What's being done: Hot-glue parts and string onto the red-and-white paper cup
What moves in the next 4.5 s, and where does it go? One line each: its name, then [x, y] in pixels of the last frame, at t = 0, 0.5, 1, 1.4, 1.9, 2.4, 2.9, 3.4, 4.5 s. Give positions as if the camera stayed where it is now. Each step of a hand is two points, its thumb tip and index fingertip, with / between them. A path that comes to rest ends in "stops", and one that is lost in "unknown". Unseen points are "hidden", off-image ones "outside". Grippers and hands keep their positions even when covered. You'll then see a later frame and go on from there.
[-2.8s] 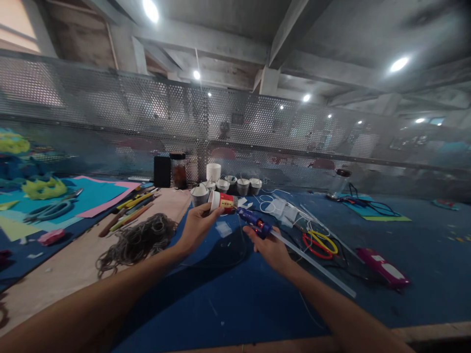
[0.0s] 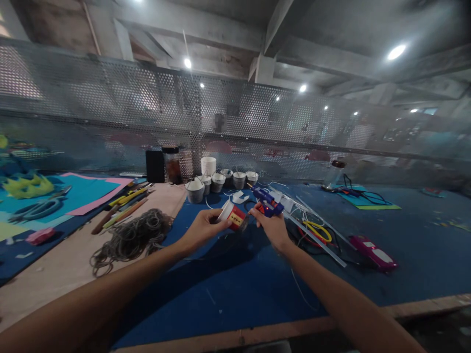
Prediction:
red-and-white paper cup: [233, 216] [224, 204] [220, 199] [220, 198] [220, 198] [219, 197] [218, 197] [218, 197] [226, 206]
blue hot glue gun: [268, 203] [268, 202] [255, 212] [253, 212] [253, 213] [252, 213] [251, 215] [251, 215] [267, 203]
strand of grey twine: [248, 222] [239, 217] [228, 231] [228, 231] [228, 231] [227, 231] [226, 232] [227, 231] [241, 226]
left hand: [233, 221]/[236, 220] [226, 207]/[228, 207] [222, 202]/[225, 200] [222, 203]/[226, 200] [222, 203]/[224, 201] [221, 202]/[225, 200] [220, 201]/[223, 200] [220, 200]/[223, 198] [227, 212]/[229, 214]
right hand: [253, 208]/[254, 208] [255, 205]/[253, 210] [243, 219]/[247, 231] [243, 219]/[248, 230] [242, 219]/[248, 232] [241, 220]/[247, 232] [240, 220]/[247, 233] [240, 220]/[247, 233] [252, 208]/[255, 211]

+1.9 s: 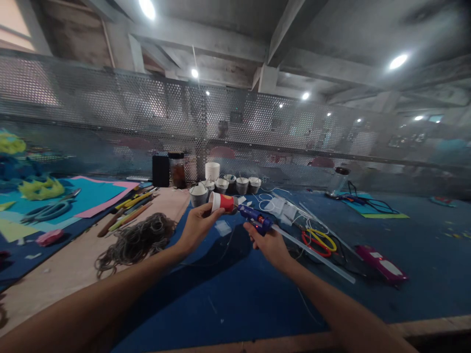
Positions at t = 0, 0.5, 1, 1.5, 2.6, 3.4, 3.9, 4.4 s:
red-and-white paper cup: [223, 203] [223, 202] [222, 202] [222, 202] [229, 212] [226, 209] [224, 206] [233, 221]
blue hot glue gun: [256, 219] [255, 219] [254, 221] [254, 221] [271, 210] [271, 207] [270, 208] [275, 207]
strand of grey twine: [230, 237] [230, 237] [229, 238] [229, 237] [244, 232] [251, 242] [252, 243] [256, 237]
left hand: [225, 208]/[228, 207] [225, 208]/[228, 206] [223, 206]/[226, 206] [223, 206]/[226, 204] [230, 217]/[232, 220] [228, 216]/[229, 217] [226, 211]/[227, 211] [234, 226]/[237, 229]
right hand: [245, 225]/[251, 238] [244, 226]/[250, 238] [243, 226]/[250, 240] [243, 226]/[249, 239] [255, 214]/[258, 217] [257, 213]/[259, 215] [254, 216]/[256, 215] [258, 211]/[261, 212]

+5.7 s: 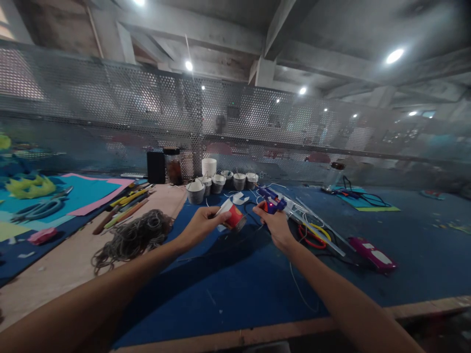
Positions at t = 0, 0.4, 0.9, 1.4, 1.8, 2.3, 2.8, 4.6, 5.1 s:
red-and-white paper cup: [232, 215] [226, 209] [222, 201] [222, 200] [221, 200] [221, 199] [220, 198] [231, 216] [235, 221]
blue hot glue gun: [272, 201] [275, 200] [254, 213] [253, 213] [253, 214] [252, 215] [249, 217] [270, 203] [270, 202]
strand of grey twine: [254, 226] [248, 229] [240, 233] [240, 233] [240, 234] [240, 233] [239, 235] [249, 227] [248, 227]
left hand: [231, 214]/[230, 222] [227, 209]/[228, 209] [223, 204]/[226, 203] [224, 205]/[226, 204] [223, 204]/[225, 204] [223, 203]/[224, 202] [221, 202]/[222, 203] [231, 222]/[234, 221] [234, 226]/[238, 226]
right hand: [255, 206]/[258, 207] [263, 200]/[262, 200] [242, 219]/[246, 233] [242, 220]/[247, 232] [242, 221]/[246, 232] [241, 221]/[249, 237] [239, 223]/[248, 238] [254, 207]/[252, 205] [255, 206]/[254, 205]

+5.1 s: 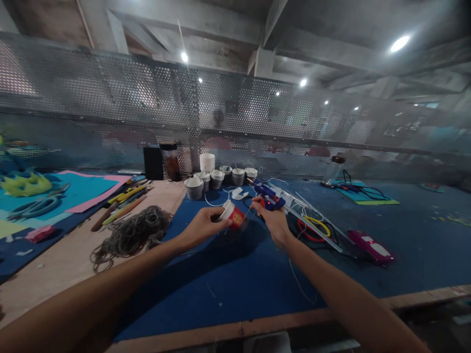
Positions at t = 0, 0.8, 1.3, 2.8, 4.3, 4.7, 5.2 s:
red-and-white paper cup: [234, 216] [228, 209] [219, 197] [218, 194] [224, 202] [229, 211] [233, 216]
blue hot glue gun: [269, 197] [271, 197] [255, 208] [251, 209] [265, 201] [269, 199] [269, 199]
strand of grey twine: [247, 222] [248, 210] [236, 226] [235, 227] [245, 223] [247, 220] [248, 217]
left hand: [233, 221]/[237, 221] [230, 209]/[232, 210] [224, 200]/[226, 198] [222, 199]/[223, 197] [226, 207]/[228, 205] [230, 217]/[233, 219] [234, 220]/[237, 223]
right hand: [254, 201]/[253, 200] [257, 197]/[256, 199] [241, 215]/[243, 224] [240, 215]/[246, 226] [249, 205]/[247, 200] [253, 202]/[250, 199] [253, 202]/[251, 201]

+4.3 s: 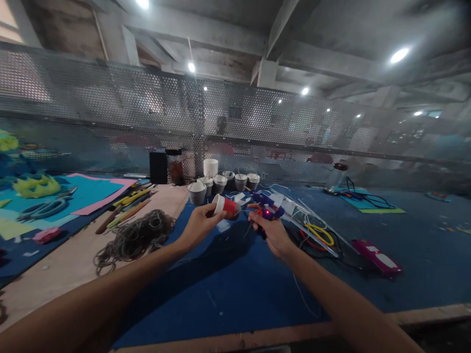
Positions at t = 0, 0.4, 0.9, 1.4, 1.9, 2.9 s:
red-and-white paper cup: [227, 207] [231, 217] [236, 221] [234, 217] [227, 206] [222, 201]
blue hot glue gun: [268, 207] [271, 205] [271, 205] [270, 205] [271, 204] [256, 213]
strand of grey twine: [247, 229] [249, 226] [250, 223] [250, 219] [246, 212] [237, 232]
left hand: [229, 212]/[231, 211] [233, 223]/[235, 225] [237, 226]/[239, 229] [234, 222]/[236, 223] [229, 211]/[231, 212] [224, 206]/[228, 205]
right hand: [252, 211]/[250, 206] [256, 208]/[253, 205] [255, 208]/[254, 207] [257, 208]/[255, 206] [257, 205]/[256, 210] [243, 219]/[248, 229]

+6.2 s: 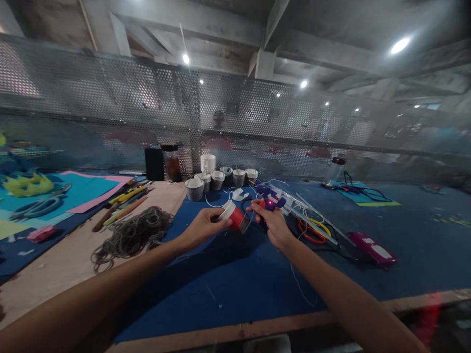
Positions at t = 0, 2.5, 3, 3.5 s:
red-and-white paper cup: [234, 216] hidden [219, 194] [219, 194]
blue hot glue gun: [269, 198] [252, 209] stops
strand of grey twine: [248, 224] hidden [237, 229] [237, 229]
right hand: [253, 203]/[253, 202] [241, 216]/[247, 227] [239, 217]/[247, 229] [238, 218]/[247, 230]

